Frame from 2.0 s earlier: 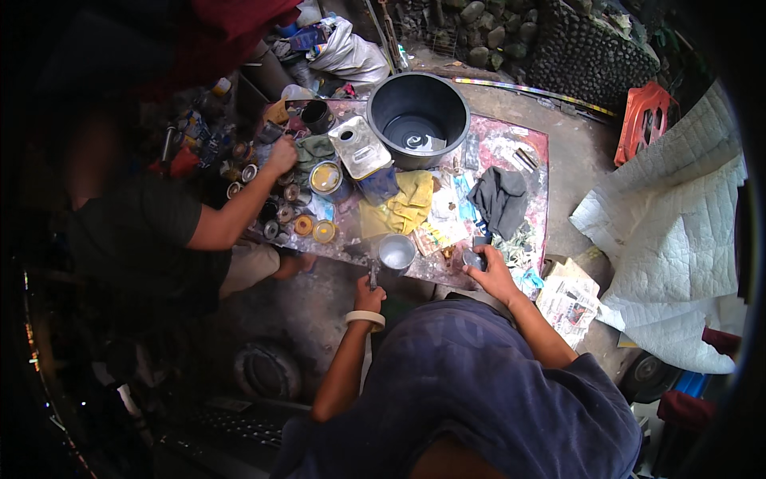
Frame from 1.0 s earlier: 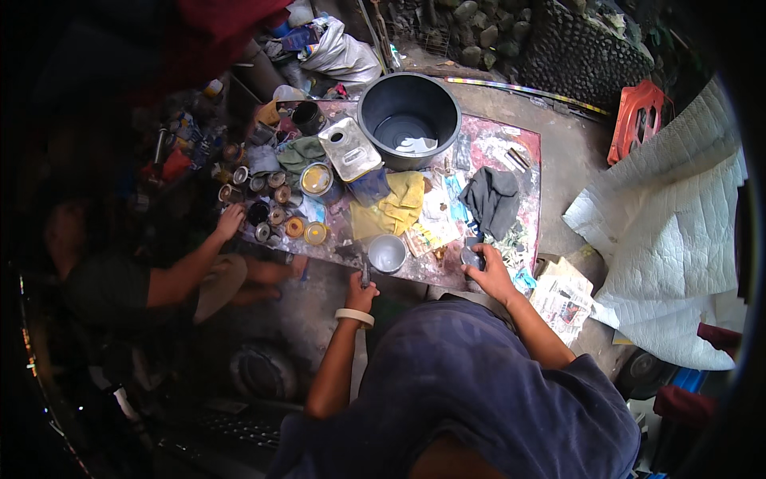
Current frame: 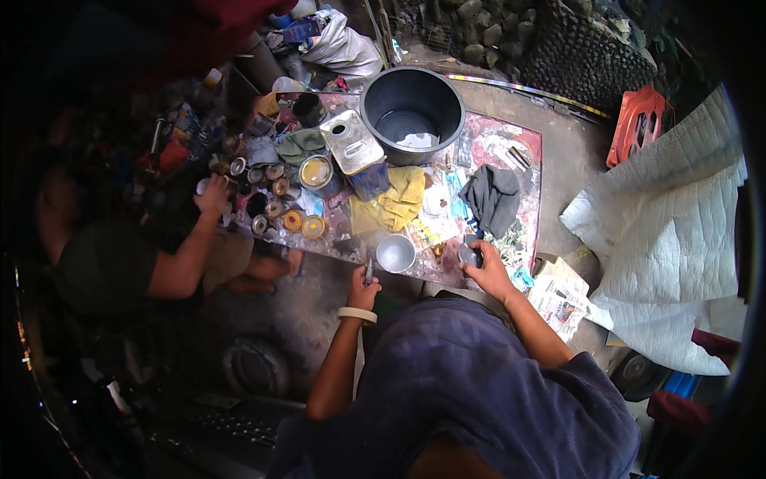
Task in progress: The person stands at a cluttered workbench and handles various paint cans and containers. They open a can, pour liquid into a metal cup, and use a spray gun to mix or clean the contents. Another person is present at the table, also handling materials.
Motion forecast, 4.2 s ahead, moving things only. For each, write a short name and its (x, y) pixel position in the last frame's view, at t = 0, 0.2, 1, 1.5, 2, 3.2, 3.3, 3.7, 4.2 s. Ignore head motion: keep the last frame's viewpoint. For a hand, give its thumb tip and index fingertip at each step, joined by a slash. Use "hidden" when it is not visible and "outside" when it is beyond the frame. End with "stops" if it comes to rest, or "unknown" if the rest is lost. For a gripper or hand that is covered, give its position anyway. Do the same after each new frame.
spray gun with metal cup: (387, 259) (382, 257) (379, 255) (381, 254) (392, 254) (375, 259) (386, 266) (400, 266) (394, 257)
round gray spray cup lid: (469, 255) (472, 256) (468, 256) (467, 252) (470, 248) (470, 252) (469, 252) (454, 248) (455, 249)
right hand: (462, 266)/(473, 247) (465, 266)/(475, 247) (461, 267)/(472, 248) (461, 265)/(471, 245) (465, 261)/(474, 241) (463, 265)/(472, 244) (462, 265)/(471, 243) (449, 267)/(456, 236) (449, 267)/(456, 235)

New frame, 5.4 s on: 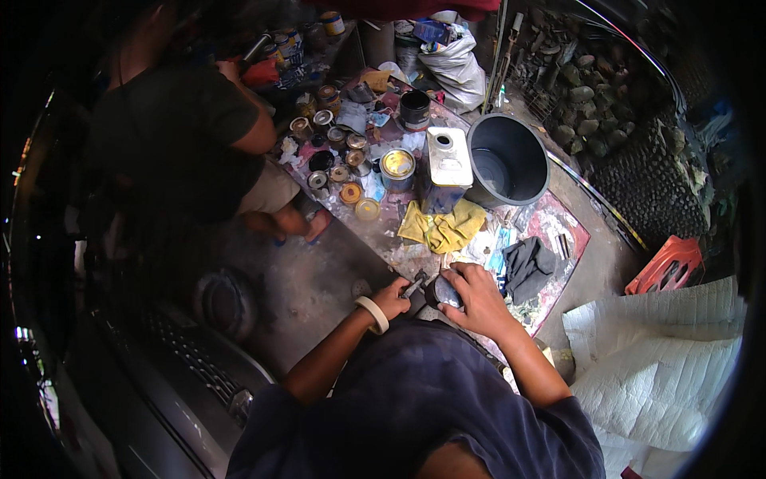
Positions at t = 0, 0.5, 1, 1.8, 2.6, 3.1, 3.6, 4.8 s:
spray gun with metal cup: (426, 287) (431, 285) (444, 255) (459, 284) (535, 336) (546, 329) stops
round gray spray cup lid: (448, 291) (454, 276) (456, 239) (487, 262) (558, 318) (567, 308) (570, 314) (570, 314)
left hand: (410, 303)/(411, 287) (423, 300)/(418, 283) (442, 276)/(422, 258) (297, 329)/(295, 326) (338, 308)/(338, 313) (358, 320)/(355, 325) (355, 322)/(352, 323) (347, 325)/(344, 322)
right hand: (445, 307)/(448, 276) (449, 286)/(451, 265) (425, 289)/(435, 261) (432, 310)/(445, 295) (512, 345)/(511, 350) (527, 339)/(525, 345) stops

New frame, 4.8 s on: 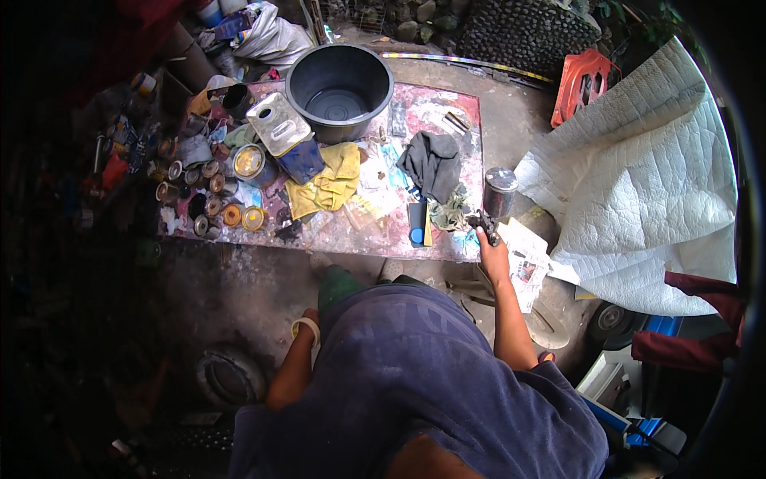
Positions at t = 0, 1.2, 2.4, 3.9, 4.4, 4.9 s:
spray gun with metal cup: (492, 210) (492, 209) (492, 207) (494, 226) (491, 228) (491, 232)
round gray spray cup lid: (500, 178) (501, 177) (500, 174) (508, 200) (510, 205) (518, 210)
left hand: (319, 323)/(316, 323) (319, 323)/(317, 323) (322, 321)/(318, 322) (319, 323)/(314, 324) (310, 307)/(311, 307) (212, 277)/(225, 275)
right hand: (478, 230)/(482, 237) (480, 228)/(483, 236) (479, 227)/(483, 234) (479, 249)/(481, 254) (477, 247)/(477, 248) (476, 245)/(473, 257)

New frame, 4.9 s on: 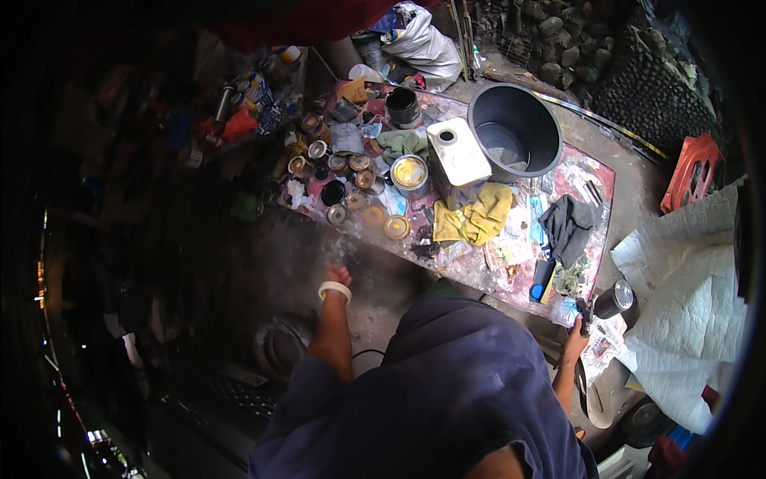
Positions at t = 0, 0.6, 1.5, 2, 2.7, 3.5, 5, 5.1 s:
round gray spray cup lid: (624, 295) (625, 313) (627, 314) (627, 314) (628, 317) (619, 304) (620, 291) (621, 292)
small can of black paint: (333, 193) (333, 193) (333, 193) (333, 193) (335, 188) (389, 96) (415, 103) (415, 103)
left hand: (326, 262)/(338, 264) (294, 206)/(312, 212) (305, 199)/(321, 206) (308, 200)/(324, 205) (324, 193)/(324, 197) (380, 88)/(378, 87) (464, 310)/(454, 301) (468, 309)/(456, 300)
right hand: (581, 315)/(574, 325) (580, 319)/(571, 326) (580, 316)/(574, 320) (579, 317)/(569, 328) (578, 321)/(571, 327) (570, 307)/(557, 320) (584, 330)/(584, 335) (584, 330)/(586, 334)

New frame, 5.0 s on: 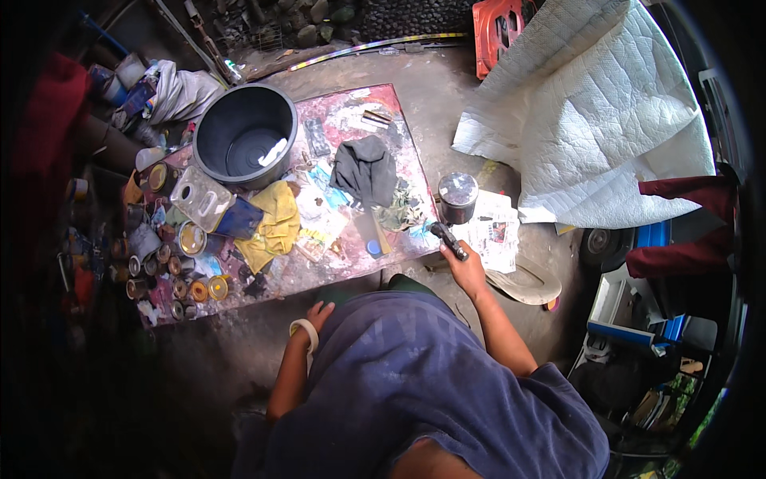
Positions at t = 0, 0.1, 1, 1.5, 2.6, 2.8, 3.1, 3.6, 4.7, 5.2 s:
spray gun with metal cup: (450, 219) (453, 219) (455, 220) (456, 222) (457, 222) (459, 221) (464, 215) (467, 204) (460, 201) (447, 192)
round gray spray cup lid: (457, 188) (460, 188) (460, 192) (460, 195) (461, 196) (463, 195) (469, 189) (473, 176) (470, 172) (451, 167)
dark gray rag: (365, 170) (365, 170) (365, 170) (365, 170) (365, 170) (365, 170) (365, 170) (365, 170) (363, 157) (325, 149)
left hand: (331, 307)/(322, 303) (334, 303)/(324, 300) (333, 315)/(334, 319) (334, 313)/(332, 318) (334, 314)/(333, 320) (335, 314)/(333, 319) (334, 314)/(332, 325) (334, 315)/(331, 326) (352, 161)/(351, 152) (349, 228)/(337, 219)
right hand: (444, 250)/(451, 251) (445, 249)/(452, 249) (455, 247)/(460, 247) (454, 251)/(461, 249) (456, 252)/(462, 251) (457, 250)/(463, 250) (461, 243)/(467, 245) (462, 234)/(467, 235) (450, 227)/(456, 234) (443, 226)/(446, 221)

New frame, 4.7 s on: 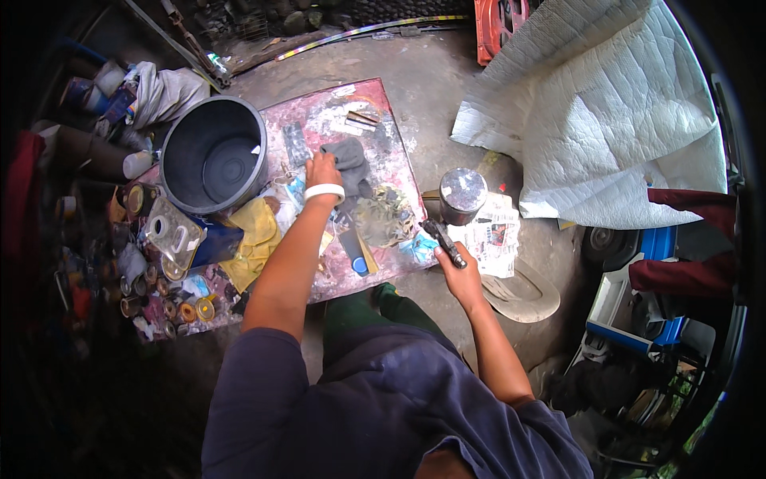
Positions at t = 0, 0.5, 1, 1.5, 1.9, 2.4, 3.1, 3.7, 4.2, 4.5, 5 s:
spray gun with metal cup: (450, 222) (436, 210) (409, 189) hidden hidden hidden (413, 189) (423, 219) (428, 220) (433, 223) (443, 219)
round gray spray cup lid: (463, 188) (441, 180) (408, 173) (417, 152) hidden hidden (420, 176) (425, 185) (429, 189) (433, 190) (446, 187)
dark gray rag: (343, 168) (298, 164) stops
left hand: (333, 171)/(331, 160) (333, 243)/(320, 233) (344, 216)/(331, 191) (358, 188)/(339, 147) (387, 200)/(363, 143) (475, 178)/(459, 125) (389, 184)/(381, 170) (322, 331)/(318, 330) (341, 340)/(338, 341) stops
right hand: (438, 252)/(445, 256) (430, 249)/(435, 241) (412, 243)/(410, 227) (415, 231)/(414, 223) (420, 237)/(418, 227) (430, 233)/(430, 220) (424, 242)/(428, 226) (422, 254)/(429, 253) (428, 256)/(433, 250) (432, 258)/(437, 251) (442, 253)/(447, 251)

